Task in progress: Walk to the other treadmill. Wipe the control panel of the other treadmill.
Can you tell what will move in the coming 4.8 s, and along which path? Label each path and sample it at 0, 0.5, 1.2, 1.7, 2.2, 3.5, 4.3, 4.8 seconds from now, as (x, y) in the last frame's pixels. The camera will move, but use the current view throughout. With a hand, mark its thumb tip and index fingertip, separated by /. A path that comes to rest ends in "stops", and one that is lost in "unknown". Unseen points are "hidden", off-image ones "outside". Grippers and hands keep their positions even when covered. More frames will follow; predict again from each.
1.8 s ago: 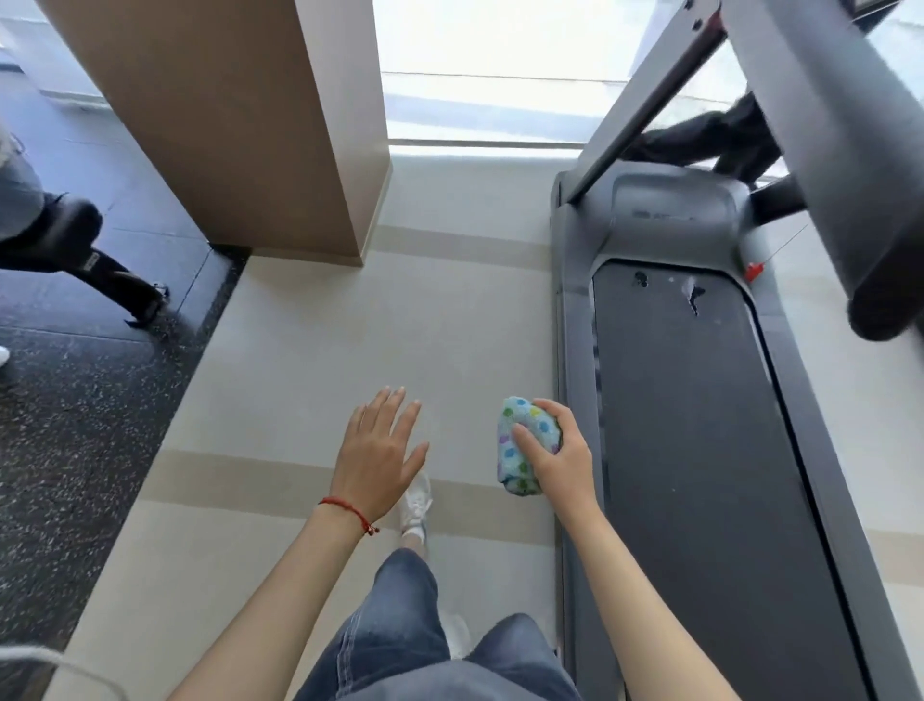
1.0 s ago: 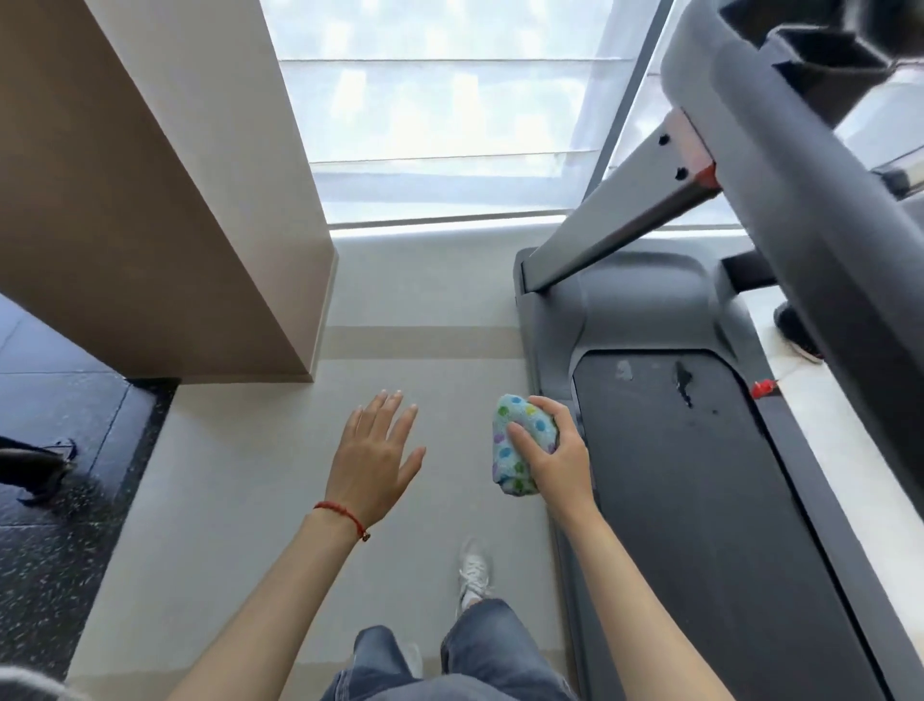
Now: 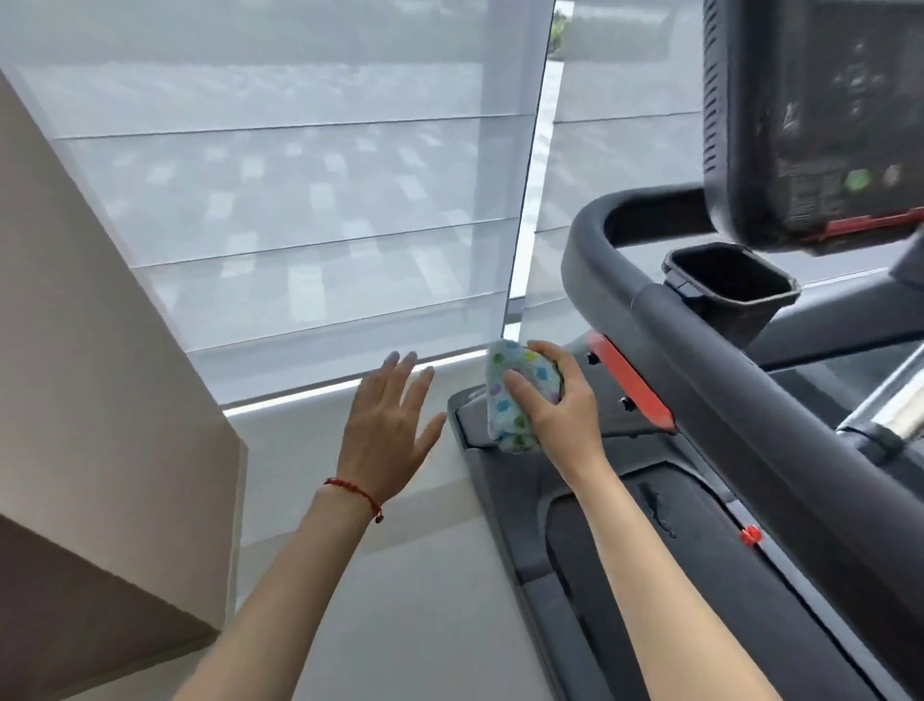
polka-dot rag: (517, 395) (604, 192) (845, 22) outside outside outside outside outside
left hand: (445, 405)/(425, 376) (535, 224)/(524, 189) (728, 61)/(719, 27) (765, 13)/outside (772, 9)/outside (774, 12)/outside (774, 8)/outside (778, 7)/outside
right hand: (510, 373)/(527, 346) (602, 160)/(629, 134) outside outside outside outside outside outside

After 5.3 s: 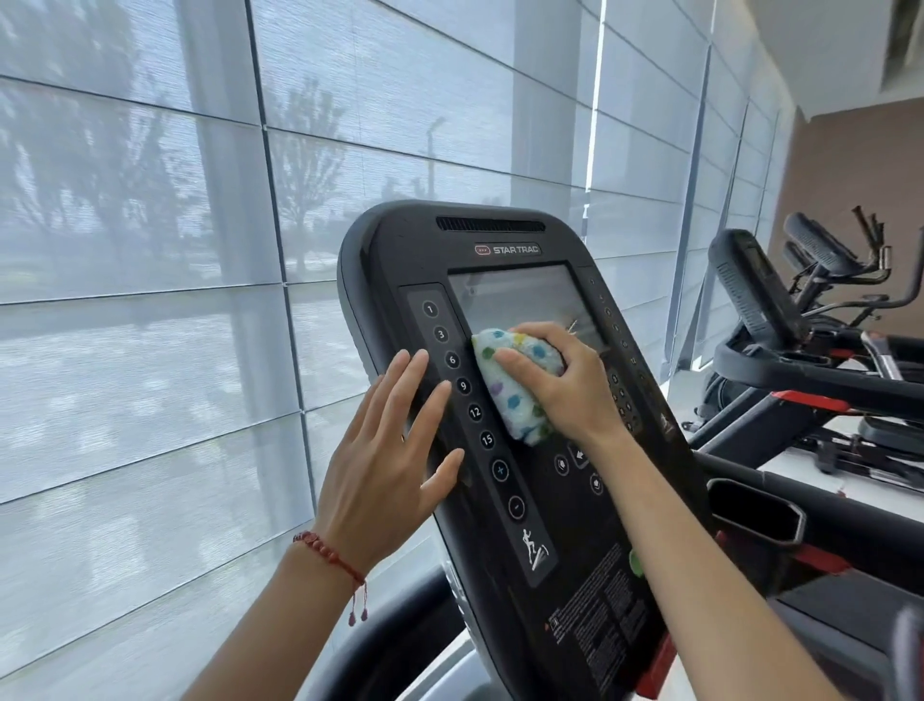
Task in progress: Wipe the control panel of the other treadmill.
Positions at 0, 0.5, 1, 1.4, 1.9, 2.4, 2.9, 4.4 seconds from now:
polka-dot rag: (515, 380) (447, 292) (454, 406) (476, 408) (562, 421) (554, 470) (576, 479) (626, 464)
left hand: (455, 435)/(436, 381) (437, 456)/(405, 389) (432, 478)/(397, 408) (444, 487)/(420, 418) (470, 502)/(463, 439) (472, 509)/(464, 445) (482, 525)/(473, 466) (508, 521)/(489, 467)
right hand: (493, 355)/(505, 342) (425, 255)/(441, 252) (423, 377)/(440, 359) (462, 383)/(476, 369) (549, 395)/(557, 386) (535, 444)/(547, 429) (566, 452)/(575, 437) (639, 424)/(640, 434)

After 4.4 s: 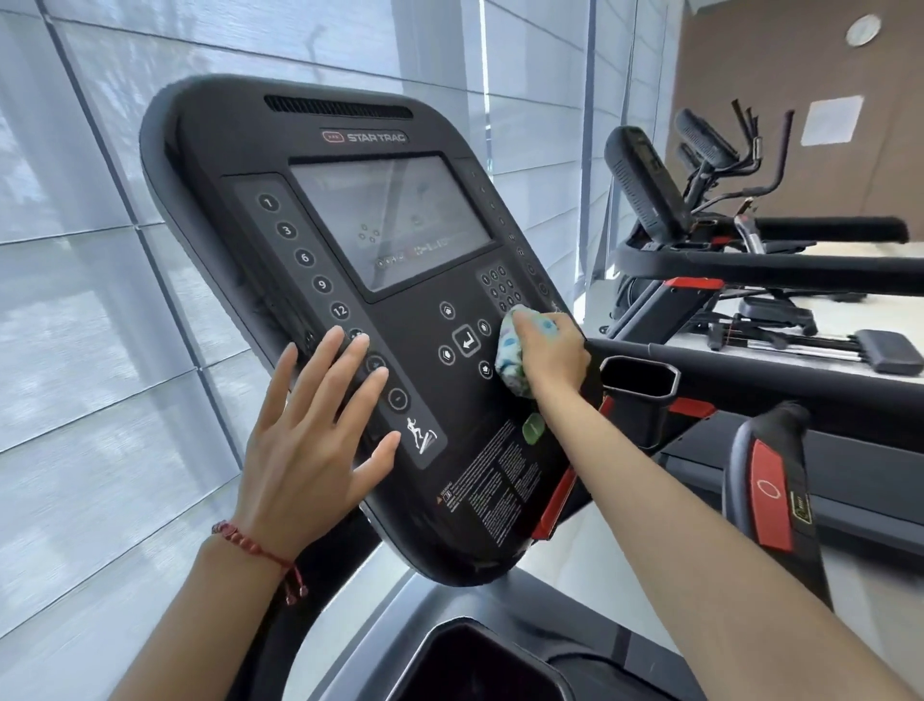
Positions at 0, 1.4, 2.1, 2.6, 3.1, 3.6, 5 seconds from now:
polka-dot rag: (517, 348) (566, 331) (524, 244) (473, 176) (546, 281) (533, 258) (304, 175)
left hand: (390, 413)/(369, 366) (362, 348)/(341, 307) (353, 332)/(337, 298) (355, 336)/(342, 303) (354, 340)/(340, 306) (354, 345)/(340, 308) (345, 359)/(326, 313)
right hand: (523, 307)/(528, 319) (569, 295)/(573, 317) (523, 212)/(532, 226) (460, 143)/(474, 159) (537, 251)/(547, 265) (523, 224)/(533, 240) (256, 141)/(276, 131)

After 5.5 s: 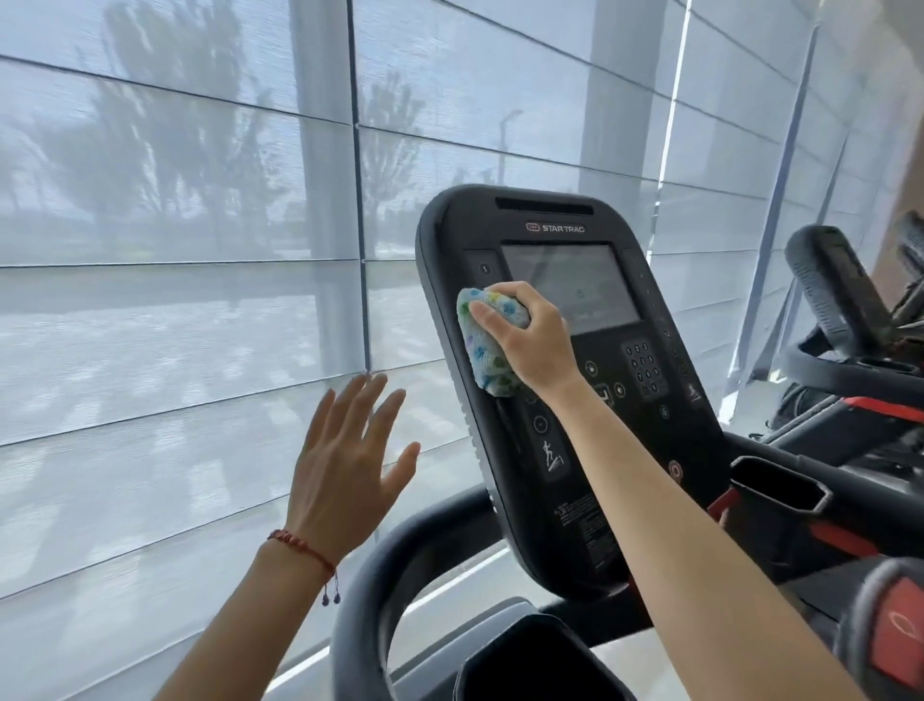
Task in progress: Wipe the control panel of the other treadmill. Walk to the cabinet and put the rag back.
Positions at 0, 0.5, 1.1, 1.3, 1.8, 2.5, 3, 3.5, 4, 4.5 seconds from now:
polka-dot rag: (489, 338) (414, 505) outside hidden hidden hidden hidden hidden hidden hidden
left hand: (413, 437)/(393, 396) (293, 583)/(298, 518) outside outside unknown
right hand: (474, 302)/(485, 296) (386, 455)/(416, 427) outside unknown

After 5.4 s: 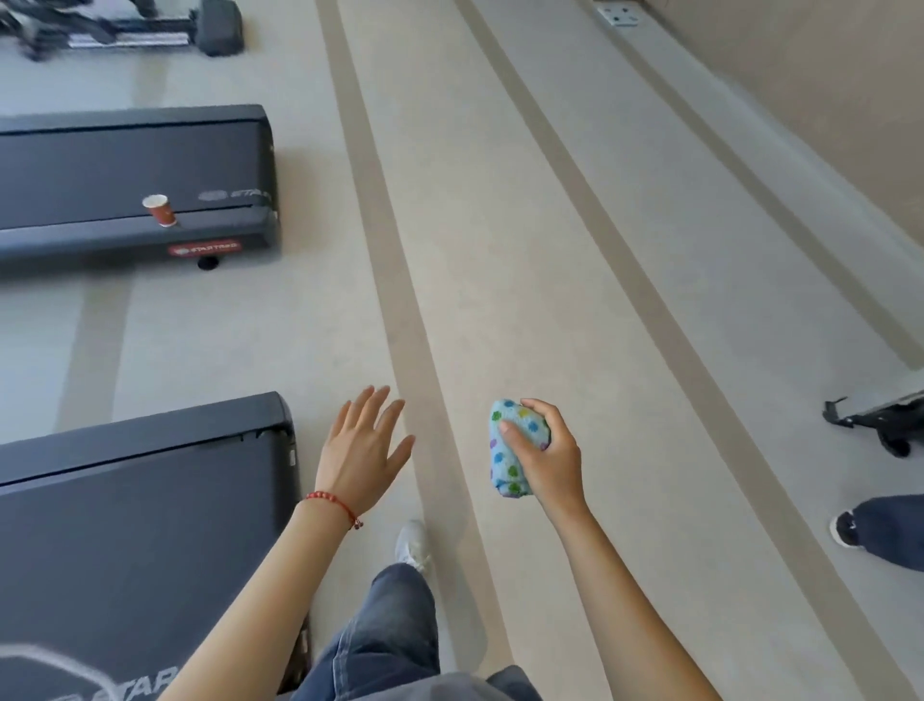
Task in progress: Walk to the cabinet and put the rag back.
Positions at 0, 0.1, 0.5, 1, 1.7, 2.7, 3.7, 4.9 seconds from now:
polka-dot rag: (514, 447) (500, 392) (473, 237) (452, 102) outside outside outside outside
left hand: (409, 436)/(391, 416) (402, 384)/(385, 370) (391, 241)/(379, 239) (388, 110)/(375, 117) outside/(341, 10) outside outside outside
right hand: (504, 423)/(518, 403) (491, 369)/(505, 352) (463, 220)/(476, 209) (443, 89)/(451, 82) outside outside outside outside

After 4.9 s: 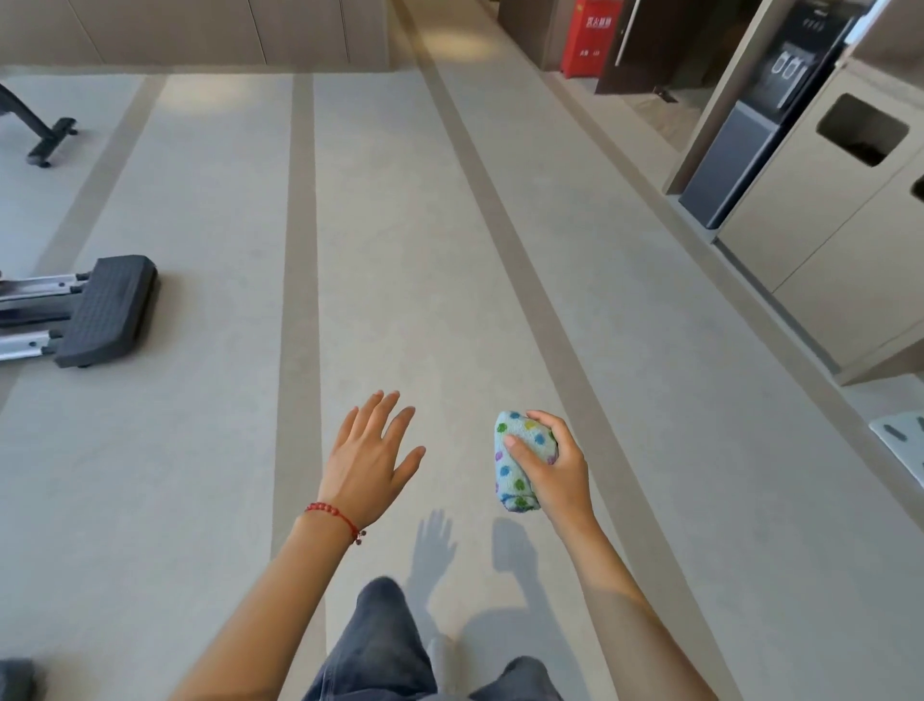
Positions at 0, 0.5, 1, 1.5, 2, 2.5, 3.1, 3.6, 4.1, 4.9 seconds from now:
polka-dot rag: (520, 460) (515, 251) (547, 163) (602, 116) (664, 102) (730, 106) (826, 94) (892, 78) outside outside
left hand: (424, 434)/(406, 422) (457, 226)/(445, 239) (509, 150)/(497, 165) (575, 99)/(563, 114) (647, 78)/(639, 93) (715, 82)/(706, 97) (807, 74)/(795, 89) (874, 62)/(863, 77) (912, 72)/(904, 79) (906, 87)/(898, 96)
right hand: (507, 438)/(521, 415) (505, 238)/(518, 228) (544, 151)/(553, 149) (601, 107)/(612, 101) (667, 95)/(678, 95) (736, 100)/(747, 100) (832, 88)/(844, 88) (898, 73)/(910, 73) outside outside

